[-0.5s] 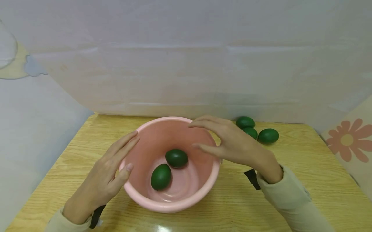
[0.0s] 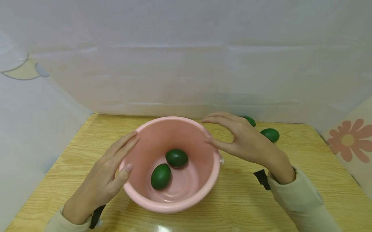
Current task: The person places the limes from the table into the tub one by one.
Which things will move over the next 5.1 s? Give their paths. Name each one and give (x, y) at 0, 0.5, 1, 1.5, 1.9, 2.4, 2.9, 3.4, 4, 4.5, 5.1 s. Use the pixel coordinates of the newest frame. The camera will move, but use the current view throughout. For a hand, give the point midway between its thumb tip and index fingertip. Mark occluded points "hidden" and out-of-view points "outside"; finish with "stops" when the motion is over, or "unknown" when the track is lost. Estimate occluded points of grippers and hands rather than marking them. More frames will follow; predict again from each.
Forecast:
right hand: (208, 134) (217, 131) (224, 132) (227, 135) (232, 136) (236, 135) (238, 135) (241, 136) (244, 136) (247, 136) (248, 137)

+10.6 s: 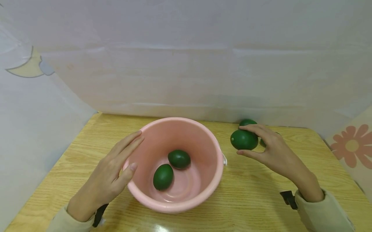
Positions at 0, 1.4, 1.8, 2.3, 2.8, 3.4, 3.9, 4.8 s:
green lime: (244, 140) (239, 136) (235, 135) (226, 136) (215, 139) (203, 142) (196, 144) (186, 150)
right hand: (243, 142) (238, 139) (236, 139) (226, 141) (216, 144) (202, 147) (194, 149) (184, 156)

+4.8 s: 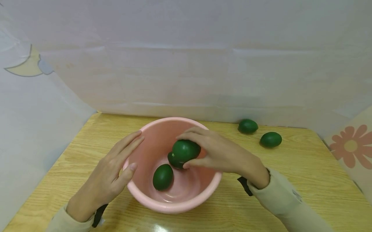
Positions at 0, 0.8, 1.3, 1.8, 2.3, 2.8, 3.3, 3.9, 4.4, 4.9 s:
green lime: (186, 150) (183, 157) (184, 161) (169, 194) stops
right hand: (184, 156) (181, 163) (184, 165) (183, 166) (177, 159) (176, 150) (186, 143) (198, 140) (207, 138) (220, 136)

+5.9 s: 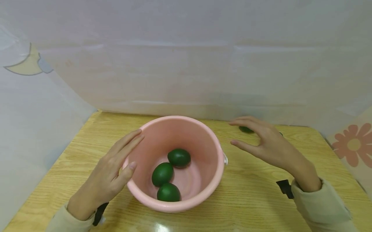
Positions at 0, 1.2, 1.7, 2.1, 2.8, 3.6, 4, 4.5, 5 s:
right hand: (235, 135) (248, 137) (252, 136) (256, 137) (260, 137) (265, 137) (266, 137) (268, 138) (270, 139)

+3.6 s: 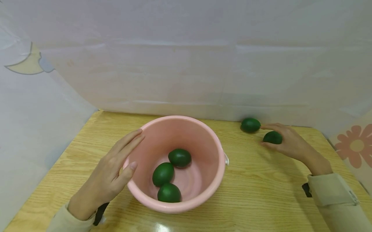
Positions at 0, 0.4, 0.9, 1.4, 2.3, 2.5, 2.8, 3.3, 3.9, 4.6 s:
green lime: (273, 138) (273, 138) (273, 138) (274, 139) (273, 140) (272, 141) (273, 141) (274, 141) (271, 141) (265, 140)

